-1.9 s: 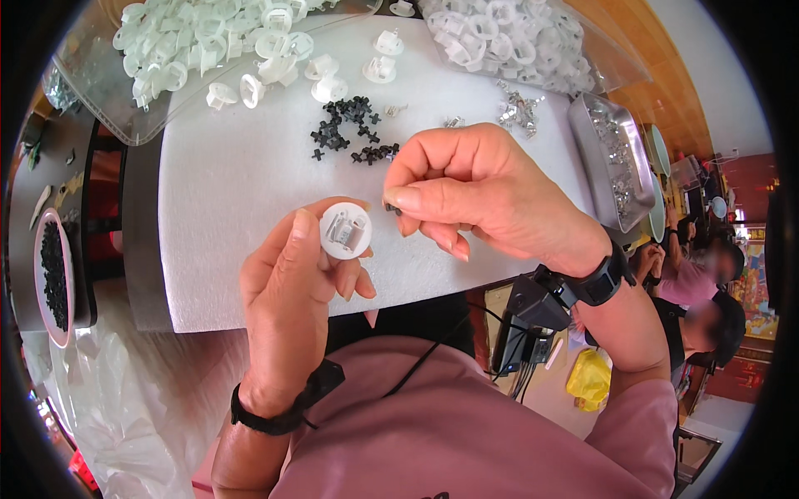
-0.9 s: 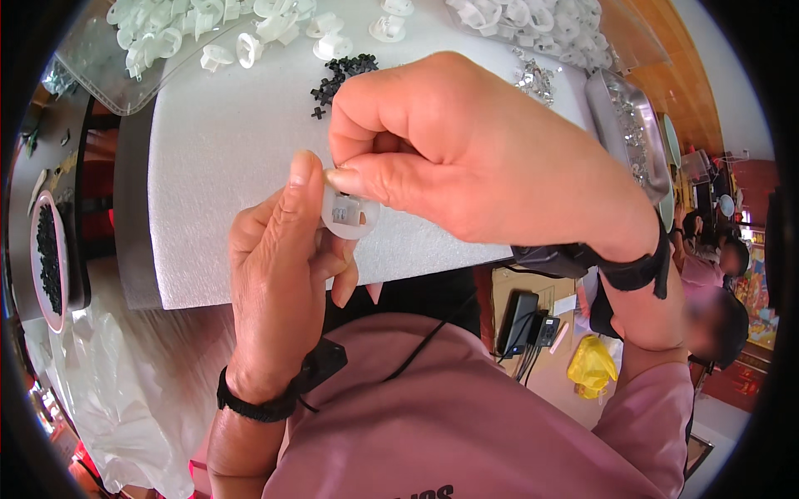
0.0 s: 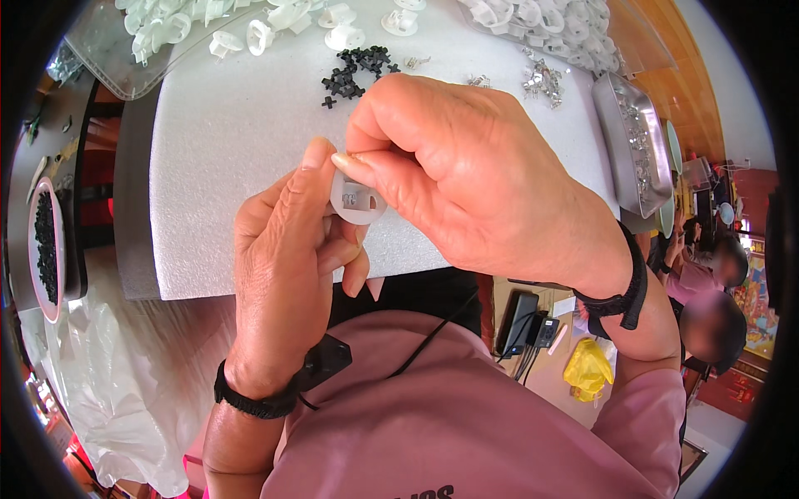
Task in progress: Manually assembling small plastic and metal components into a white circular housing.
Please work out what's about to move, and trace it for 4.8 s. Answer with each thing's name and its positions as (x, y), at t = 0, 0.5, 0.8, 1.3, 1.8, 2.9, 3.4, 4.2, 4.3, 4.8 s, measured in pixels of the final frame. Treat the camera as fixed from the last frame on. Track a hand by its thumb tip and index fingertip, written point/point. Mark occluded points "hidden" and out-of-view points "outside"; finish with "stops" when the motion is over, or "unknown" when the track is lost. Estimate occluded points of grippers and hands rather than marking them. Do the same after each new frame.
white round plastic housing: (357, 197) (356, 209) (362, 216) (369, 213) (371, 212) (379, 231) (379, 234) (380, 227) (380, 222) (380, 217)
small black cross-shaped piece: hidden hidden hidden (362, 202) (362, 206) (376, 215) (378, 215) (386, 210) (391, 200) (383, 186)
left hand: (317, 147)/(360, 210) (310, 157)/(357, 215) (320, 164)/(372, 214) (332, 171)/(387, 199) (328, 182)/(385, 203) (352, 185)/(394, 220) (356, 179)/(394, 227) (355, 173)/(380, 231) (350, 172)/(380, 229) (357, 172)/(380, 238)
right hand: (361, 162)/(390, 152) (350, 183)/(393, 179) (360, 194)/(395, 170) (378, 180)/(397, 184) (388, 221)/(387, 209) (406, 238)/(409, 208) (424, 213)/(422, 206) (427, 213)/(424, 208) (420, 211)/(426, 203) (417, 197)/(433, 186)

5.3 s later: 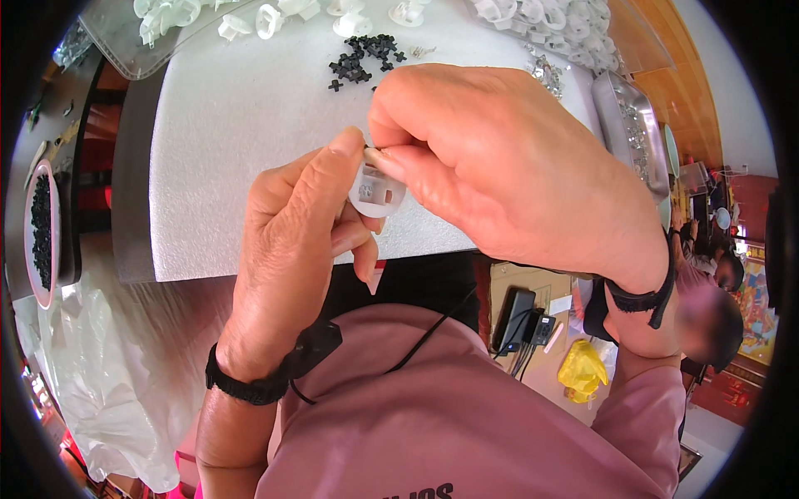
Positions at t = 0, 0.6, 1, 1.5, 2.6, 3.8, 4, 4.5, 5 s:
white round plastic housing: (376, 190) (375, 198) (378, 193) (379, 192) (384, 212) (386, 232) (388, 229) (379, 216) (390, 206)
small black cross-shaped piece: (370, 148) hidden hidden hidden (389, 182) (392, 206) (391, 203) (389, 198) (387, 193)
left hand: (351, 137)/(384, 200) (341, 126)/(388, 195) (345, 123)/(384, 205) (355, 126)/(377, 213) (355, 139)/(396, 197) (364, 171)/(408, 213) (364, 164)/(404, 212) (361, 160)/(401, 206) (359, 154)/(402, 191)
right hand: (404, 155)/(427, 144) (396, 158)/(398, 155) (400, 163)/(418, 168) (400, 148)/(421, 157) (408, 188)/(416, 182) (392, 220)/(402, 187) (392, 218)/(404, 191) (387, 195)/(426, 183) (415, 205)/(409, 177)

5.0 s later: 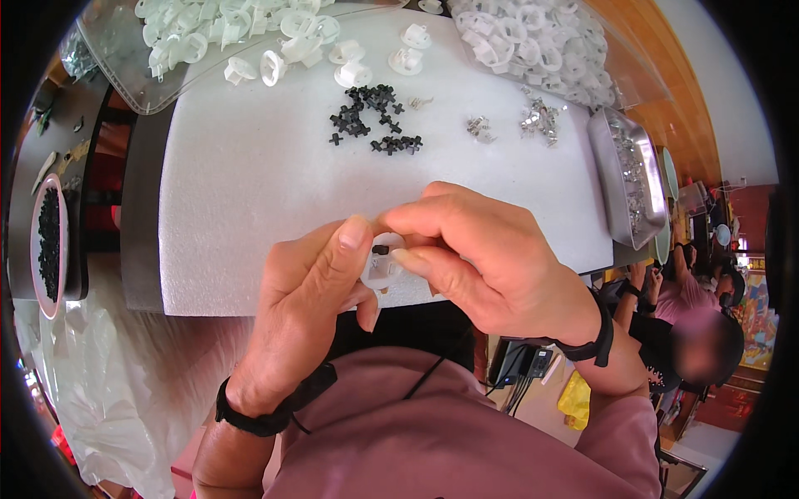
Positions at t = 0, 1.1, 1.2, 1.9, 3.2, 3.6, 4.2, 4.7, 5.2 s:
white round plastic housing: (383, 262) (391, 261) (392, 261) (380, 243) (394, 247) (388, 252) (377, 251) (374, 250) (382, 254)
left hand: (354, 215)/(396, 243) (379, 236)/(399, 247) (380, 235)/(400, 247) (355, 214)/(391, 216) (382, 225)/(404, 229) (376, 227)/(399, 230) (365, 228)/(388, 229) (367, 232)/(387, 225) (374, 236)/(390, 232)
right hand: (407, 261)/(401, 236) (393, 269)/(428, 259) (393, 270)/(429, 260) (402, 247)/(403, 234) (412, 239)/(408, 240) (407, 247)/(406, 247) (398, 254)/(400, 254) (396, 255)/(395, 253) (398, 260)/(401, 258)

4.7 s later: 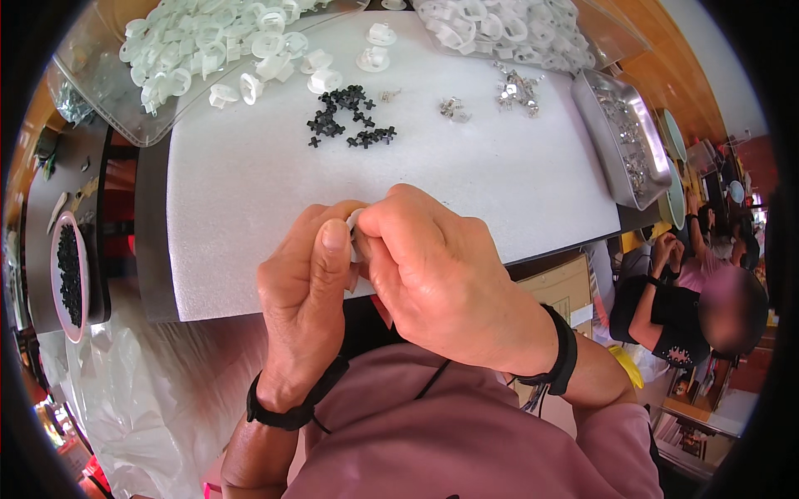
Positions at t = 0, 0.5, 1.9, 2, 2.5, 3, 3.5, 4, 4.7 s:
white round plastic housing: (356, 237) (364, 240) (366, 239) (365, 240) (358, 229) (352, 226) (366, 233) (548, 20) hidden
left hand: (341, 218)/(370, 214) (349, 222)/(373, 220) (340, 239)/(355, 222) (339, 239)/(350, 214) (325, 220)/(357, 206) (321, 226)/(342, 200) (339, 232)/(339, 188) (355, 246)/(364, 202) (361, 242)/(384, 216)
right hand: (380, 240)/(374, 237) (383, 245)/(381, 241) (367, 257)/(384, 228) (368, 258)/(383, 226) (369, 259)/(377, 212) (362, 248)/(367, 222) (368, 254)/(374, 203) (532, 40)/(553, 14) outside

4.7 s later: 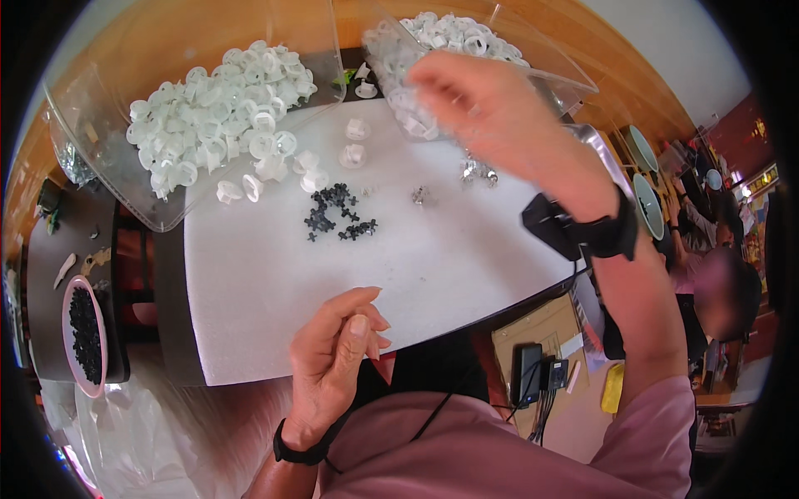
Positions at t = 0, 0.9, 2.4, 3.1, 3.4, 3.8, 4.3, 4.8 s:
white round plastic housing: (353, 156) (376, 161) (357, 307) stops
left hand: (360, 317)/(375, 294) (365, 315)/(378, 290) (339, 318)/(351, 279) (358, 318)/(368, 289) (360, 317)/(364, 284) (356, 315)/(362, 285) (348, 317)/(359, 288) (346, 314)/(363, 289)
right hand: (427, 92)/(426, 77) (379, 163)/(397, 156) (373, 310)/(390, 340) (410, 199)/(414, 209) (396, 176)/(384, 176) (385, 183)/(393, 181) (387, 188)/(378, 185) (391, 182)/(395, 183)

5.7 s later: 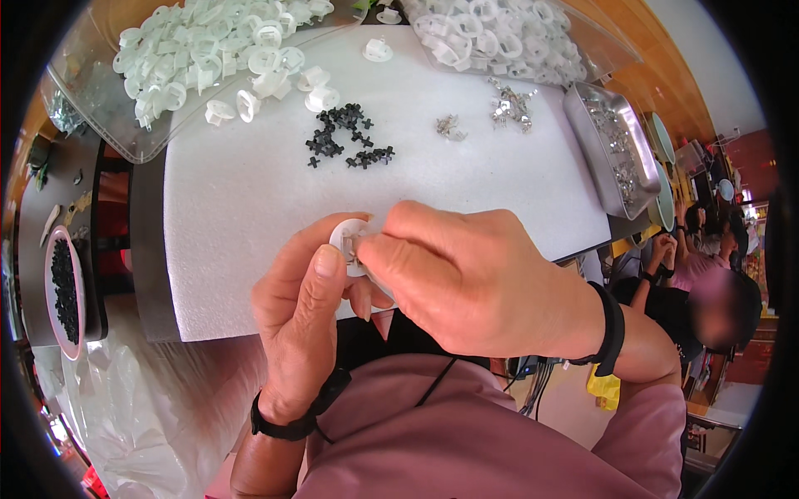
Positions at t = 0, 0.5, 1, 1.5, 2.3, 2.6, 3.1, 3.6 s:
small metal spring clip: (353, 246) (355, 255) (357, 257) (357, 257) (358, 258) (360, 257) (359, 263) hidden
left hand: (330, 249)/(362, 219) (329, 252)/(361, 223) (324, 252)/(360, 220) (320, 252)/(356, 223) (339, 261)/(356, 225) (339, 261)/(358, 225) (335, 256)/(356, 226) (342, 261)/(355, 227)
right hand: (395, 286)/(402, 268) (388, 287)/(380, 260) (395, 295)/(387, 257) (400, 296)/(382, 247) (375, 266)/(374, 258) (384, 271)/(391, 273) (377, 269)/(385, 274) (373, 267)/(369, 267)

